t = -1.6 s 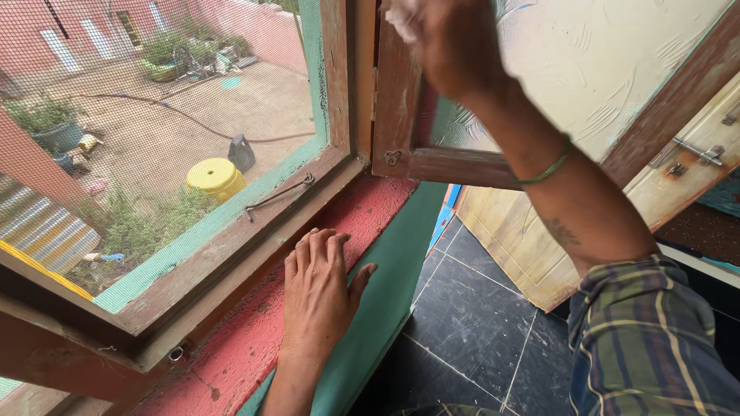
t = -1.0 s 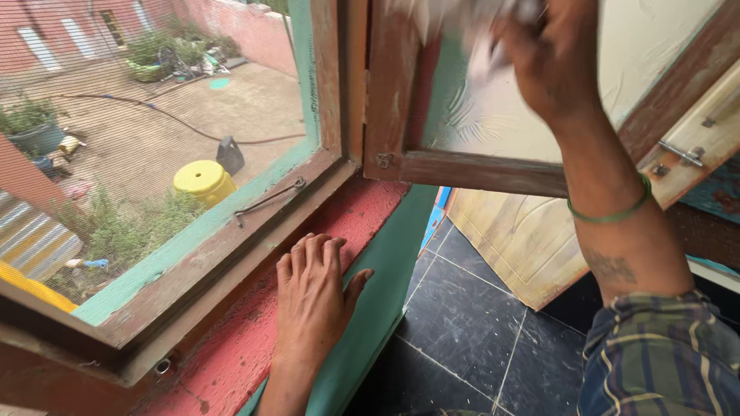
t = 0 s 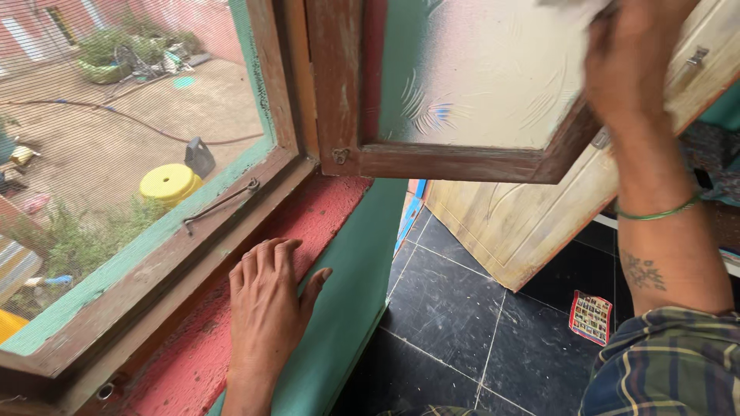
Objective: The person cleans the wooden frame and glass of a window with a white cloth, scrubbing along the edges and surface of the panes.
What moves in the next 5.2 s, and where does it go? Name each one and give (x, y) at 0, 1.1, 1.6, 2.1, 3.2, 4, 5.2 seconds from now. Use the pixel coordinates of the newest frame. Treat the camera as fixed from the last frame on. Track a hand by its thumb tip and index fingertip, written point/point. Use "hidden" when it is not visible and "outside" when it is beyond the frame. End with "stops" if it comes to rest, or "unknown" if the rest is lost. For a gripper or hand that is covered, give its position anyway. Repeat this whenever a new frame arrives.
white cloth: (575, 7) (560, 144) (438, 147) (304, 178) (266, 159) (279, 207) (150, 308)
left hand: (327, 270)/(291, 242) (326, 269)/(292, 241) (327, 267)/(295, 240) (310, 262)/(278, 234) (313, 252)/(238, 216) (301, 258)/(228, 224) outside
right hand: (604, 30)/outside (549, 169)/(556, 146) (418, 176)/(423, 158) (334, 201)/(316, 176) (281, 178)/(276, 169) (310, 222)/(289, 208) (184, 322)/(154, 305)

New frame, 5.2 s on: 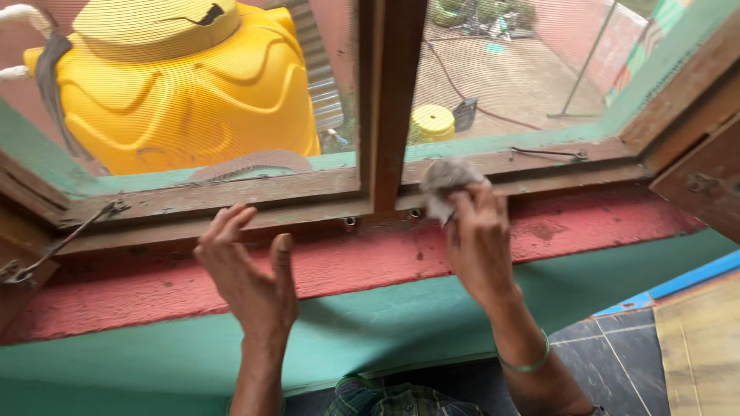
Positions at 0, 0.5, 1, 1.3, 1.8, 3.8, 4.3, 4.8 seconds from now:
white cloth: (446, 187) (350, 238) (292, 236) (186, 226) (140, 192) (95, 267) outside outside
left hand: (285, 229)/(243, 208) (292, 244)/(257, 216) (309, 264)/(271, 210) (168, 231)/(164, 200) (169, 210)/(150, 170) (103, 282)/(69, 264) outside outside
right hand: (455, 213)/(451, 188) (376, 251)/(358, 230) (313, 245)/(303, 231) (341, 215)/(339, 198) (446, 179)/(452, 177) unknown

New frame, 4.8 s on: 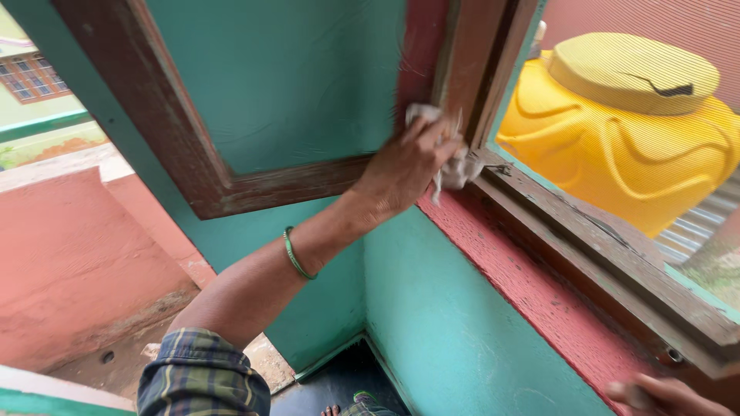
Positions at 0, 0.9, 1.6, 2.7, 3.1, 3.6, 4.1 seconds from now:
white cloth: (449, 156) (349, 49) (293, 146) (149, 67) (193, 212) (289, 192) (426, 167)
left hand: (434, 161)/(457, 136) (344, 95)/(365, 64) (280, 170)/(292, 135) (127, 82)/(66, 21) (238, 224)/(197, 204) (339, 229)/(306, 182) (426, 208)/(441, 178)
right hand: (603, 374)/(626, 373) (468, 263)/(483, 248) (465, 280)/(479, 269) (485, 287)/(498, 274) (469, 283)/(484, 275) (448, 281)/(461, 268) (451, 281)/(465, 261)

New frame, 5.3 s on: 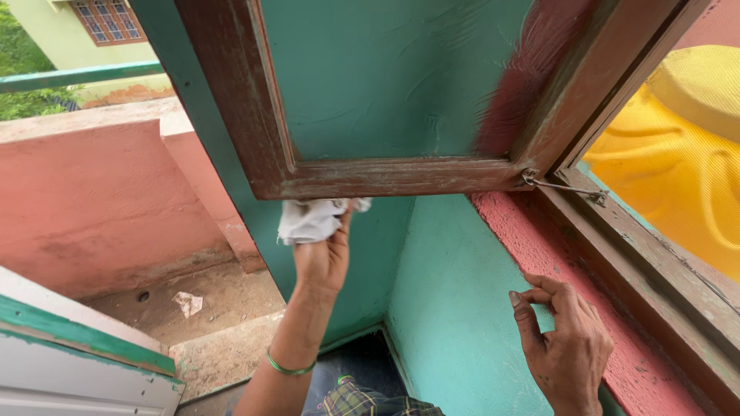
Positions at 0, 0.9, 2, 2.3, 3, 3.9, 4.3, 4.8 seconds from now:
white cloth: (314, 218) (607, 231) (672, 59) (616, 119) (625, 101) (559, 167) stops
left hand: (314, 202)/(315, 184) (378, 212)/(355, 188) (313, 181)/(266, 153) (508, 266)/(516, 238) (571, 243)/(564, 240) (556, 234)/(555, 238) (552, 234)/(554, 238) (550, 237)/(554, 242)
right hand: (514, 294)/(532, 282) (620, 265)/(639, 238) (693, 51)/(719, 27) (591, 150)/(594, 123) (623, 130)/(623, 117) (585, 168)/(577, 172) (588, 164)/(570, 161) (592, 157)/(572, 154)

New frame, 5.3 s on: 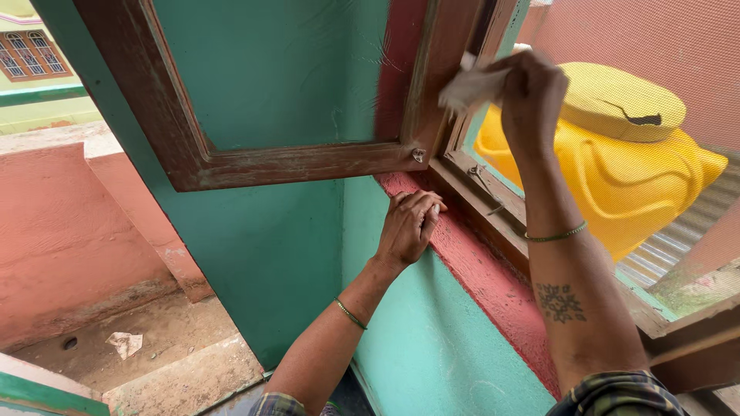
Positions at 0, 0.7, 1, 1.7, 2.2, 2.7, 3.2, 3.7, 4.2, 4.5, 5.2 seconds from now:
white cloth: (472, 86) (448, 135) (456, 131) (451, 149) (486, 55) (484, 52) (443, 124) (449, 132) (445, 167) (440, 177) (409, 197)
left hand: (435, 205)/(440, 208) (435, 202)/(441, 202) (433, 204)/(440, 205) (434, 205)/(441, 204) (433, 203)/(440, 204) (429, 201)/(437, 201) (429, 203)/(437, 202) (427, 207)/(435, 203) (426, 210)/(434, 206) (428, 211)/(432, 203) (396, 192)/(396, 181)
right hand: (520, 74)/(494, 72) (460, 150)/(455, 146) (474, 118)/(463, 122) (459, 152)/(466, 153) (491, 58)/(491, 46) (477, 77)/(491, 54) (441, 145)/(458, 124) (441, 147)/(445, 136) (448, 164)/(448, 158) (441, 163)/(442, 152) (427, 154)/(423, 150)

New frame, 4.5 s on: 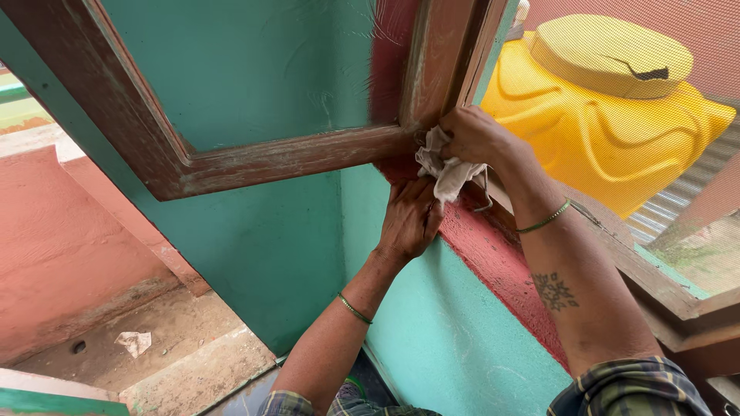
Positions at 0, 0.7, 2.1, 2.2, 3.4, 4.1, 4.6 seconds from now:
white cloth: (446, 165) (418, 190) (471, 173) (467, 159) (458, 140) (543, 224) (562, 238)
left hand: (438, 204)/(442, 194) (404, 186)/(403, 173) (462, 208)/(467, 181) (456, 186)/(463, 153) (474, 145)/(481, 128) (527, 211)/(543, 200) (555, 246)/(572, 220)
right hand: (448, 151)/(448, 138) (438, 144)/(433, 139) (476, 101)/(476, 80) (479, 99)/(477, 73) (486, 91)/(493, 66) (503, 72)/(510, 48) (512, 78)/(517, 51)

